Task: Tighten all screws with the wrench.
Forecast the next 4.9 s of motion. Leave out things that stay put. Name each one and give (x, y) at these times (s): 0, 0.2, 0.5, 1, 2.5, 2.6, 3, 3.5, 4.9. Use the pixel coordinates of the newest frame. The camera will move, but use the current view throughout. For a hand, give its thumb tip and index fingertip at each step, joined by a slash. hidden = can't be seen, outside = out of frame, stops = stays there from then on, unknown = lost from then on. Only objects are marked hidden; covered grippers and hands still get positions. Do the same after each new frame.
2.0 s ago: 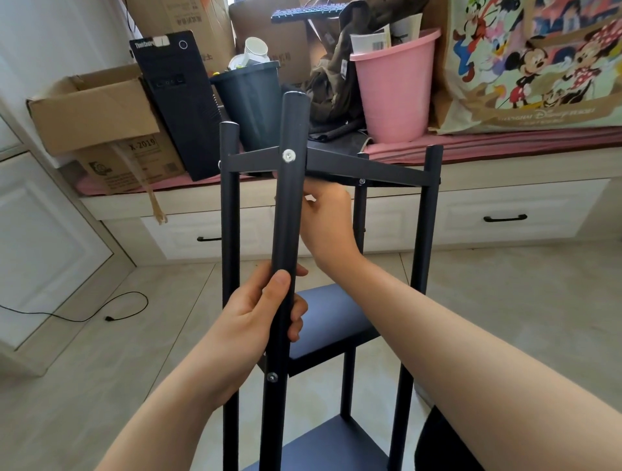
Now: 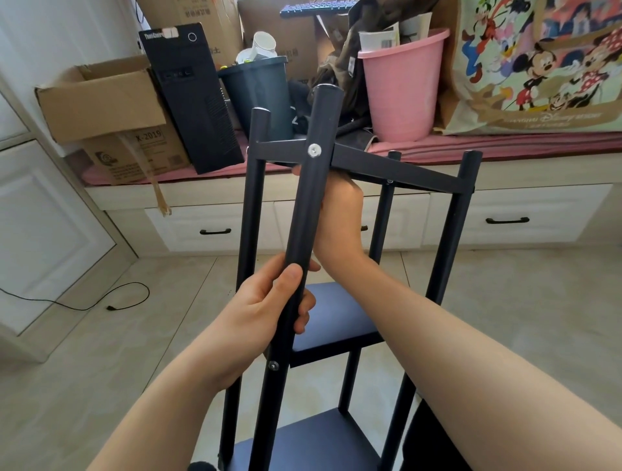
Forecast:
black three-tier shelf rack: (332, 320) (332, 320) (336, 312) (347, 308) (331, 317) (338, 314) (335, 310) (327, 308) (323, 295)
small silver wrench: hidden hidden (323, 178) (327, 176) hidden (324, 175) (368, 207) (427, 210) (393, 191)
left hand: (301, 258)/(322, 270) (298, 258)/(319, 270) (289, 259)/(313, 267) (289, 256)/(311, 265) (294, 259)/(319, 265) (291, 255)/(313, 266) (292, 262)/(298, 262) (278, 257)/(281, 238) (226, 258)/(226, 249)

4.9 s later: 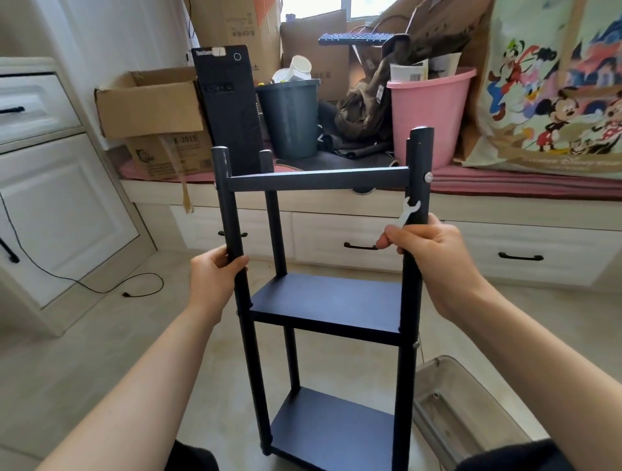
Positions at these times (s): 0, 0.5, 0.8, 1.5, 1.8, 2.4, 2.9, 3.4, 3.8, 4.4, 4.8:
black three-tier shelf rack: (330, 303) (323, 313) (330, 310) (339, 318) (342, 321) (328, 323) (324, 326) (324, 325) (323, 324) (327, 326) (331, 327)
small silver wrench: (404, 216) (393, 224) (380, 213) (345, 208) (354, 193) (323, 196) (309, 195) (308, 194) (314, 192) stops
left hand: (245, 259)/(247, 251) (240, 260)/(241, 249) (308, 277)/(288, 228) (338, 262)/(336, 278) (324, 256)/(324, 272) (297, 255)/(299, 276) (286, 258)/(294, 270) (286, 255)/(295, 270) (287, 255)/(295, 270) (294, 261)/(301, 274) (299, 267)/(303, 279)
right hand: (382, 227)/(376, 246) (367, 235)/(361, 253) (360, 224)/(351, 241) (328, 223)/(311, 236) (344, 209)/(333, 232) (325, 205)/(326, 234) (313, 202)/(310, 225) (312, 200)/(305, 226) (315, 200)/(308, 222) (309, 198)/(304, 220) (310, 193)/(312, 216)

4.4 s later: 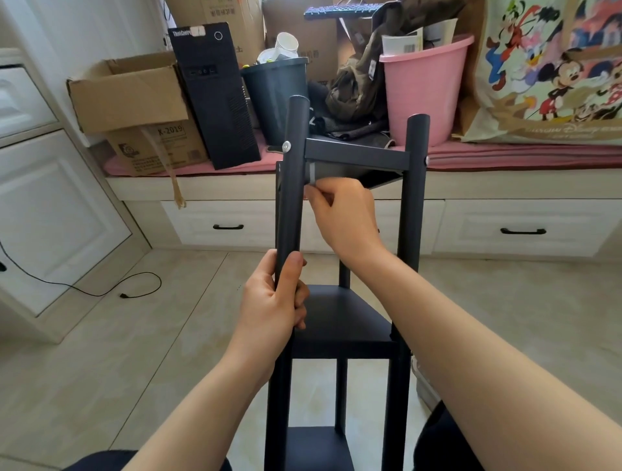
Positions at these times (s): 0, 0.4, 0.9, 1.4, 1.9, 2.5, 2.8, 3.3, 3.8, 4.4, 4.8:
small silver wrench: (312, 175) (315, 171) (323, 178) (328, 175) (323, 174) (317, 170) (322, 175) (325, 179) (319, 177) (314, 169) (313, 196)
right hand: (308, 183)/(305, 206) (309, 176)/(313, 201) (316, 187)/(309, 208) (329, 181)/(331, 211) (319, 180)/(318, 202) (314, 174)/(309, 190) (318, 184)/(315, 209) (325, 190)/(327, 216) (315, 183)/(317, 208) (311, 171)/(311, 189) (309, 209)/(308, 232)

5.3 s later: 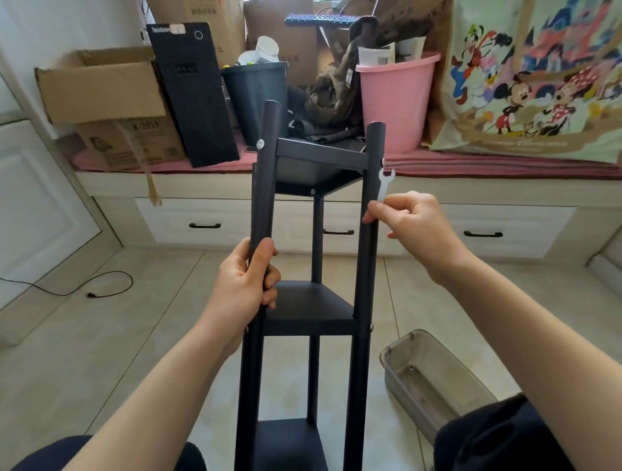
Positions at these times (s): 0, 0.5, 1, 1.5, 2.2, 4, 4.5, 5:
black three-tier shelf rack: (306, 306) (319, 303) (326, 295) (321, 291) (322, 290) (317, 299) (315, 301) (310, 303)
small silver wrench: (383, 187) (389, 180) (390, 173) (350, 175) (324, 193) (300, 178) stops
left hand: (270, 237)/(277, 253) (279, 232)/(287, 246) (272, 226)/(284, 239) (297, 241)/(286, 209) (306, 238)/(311, 260) (278, 231)/(286, 262) (279, 231)/(286, 267) (282, 236)/(288, 270)
right hand: (370, 202)/(362, 222) (372, 197)/(361, 207) (371, 190)/(359, 195) (336, 193)/(324, 195) (323, 208)/(310, 226) (294, 188)/(286, 204) (289, 182)/(297, 207) (285, 183)/(276, 197)

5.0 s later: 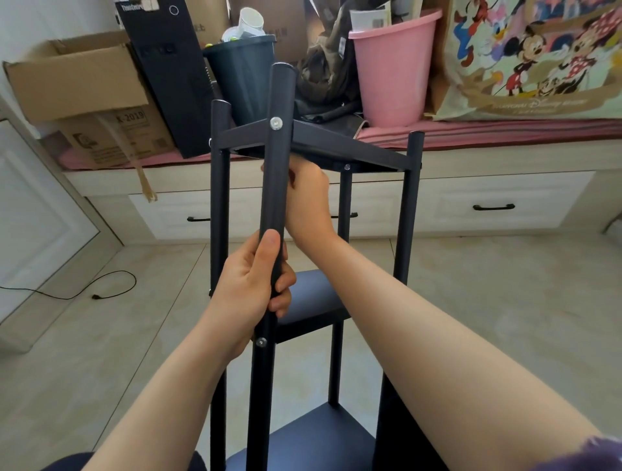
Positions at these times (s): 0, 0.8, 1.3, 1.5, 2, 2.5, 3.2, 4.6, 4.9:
black three-tier shelf rack: (313, 299) (318, 297) (322, 297) (323, 297) (315, 296) (311, 289) (312, 292) (299, 295) (312, 295)
small silver wrench: (289, 158) (293, 162) hidden hidden hidden (291, 158) (290, 157) (281, 166) (326, 201)
left hand: (276, 226)/(285, 264) (270, 222)/(281, 263) (275, 229)/(282, 263) (275, 229)/(284, 262) (274, 223)/(287, 258) (264, 212)/(278, 249) (249, 215)/(269, 250) (244, 219)/(264, 256) (256, 216)/(277, 251)
right hand: (277, 166)/(269, 183) (287, 179)/(297, 200) (281, 171)/(287, 194) (283, 172)/(292, 199) (288, 165)/(284, 181) (289, 170)/(296, 198) (288, 166)/(294, 191) (276, 178)/(274, 202) (319, 213)/(322, 240)

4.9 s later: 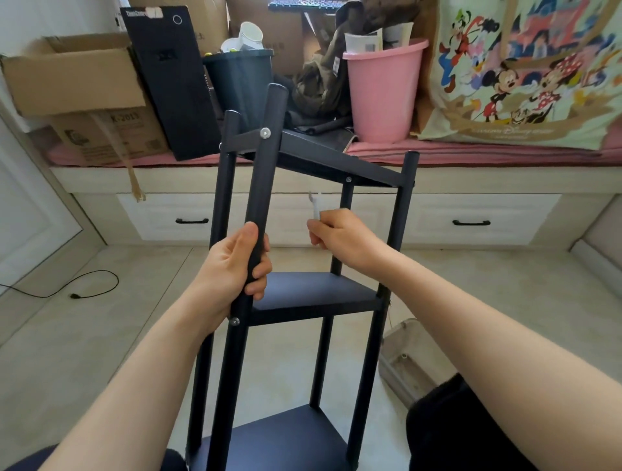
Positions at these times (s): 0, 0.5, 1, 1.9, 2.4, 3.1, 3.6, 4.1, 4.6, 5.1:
black three-tier shelf rack: (301, 293) (313, 287) (314, 282) (299, 276) (299, 277) (314, 276) (317, 274) (315, 275) stops
small silver wrench: (317, 208) (360, 186) (327, 173) (317, 173) (338, 273) (310, 309) (299, 297) (298, 292) (299, 284) hidden
left hand: (254, 218)/(271, 251) (312, 251)/(307, 246) (330, 273)/(304, 262) (293, 317)/(307, 349) (279, 309)/(289, 333) (301, 310)/(281, 278) (297, 311)/(287, 278) (298, 307)/(278, 273) (295, 305)/(281, 272) (282, 308)/(273, 275)
right hand: (310, 219)/(312, 244) (346, 200)/(345, 226) (312, 189)/(309, 214) (301, 191)/(290, 211) (329, 285)/(331, 306) (307, 319)/(308, 341) (296, 304)/(290, 325) (291, 300)/(291, 320) (289, 290)/(291, 308) (281, 285)/(279, 297)

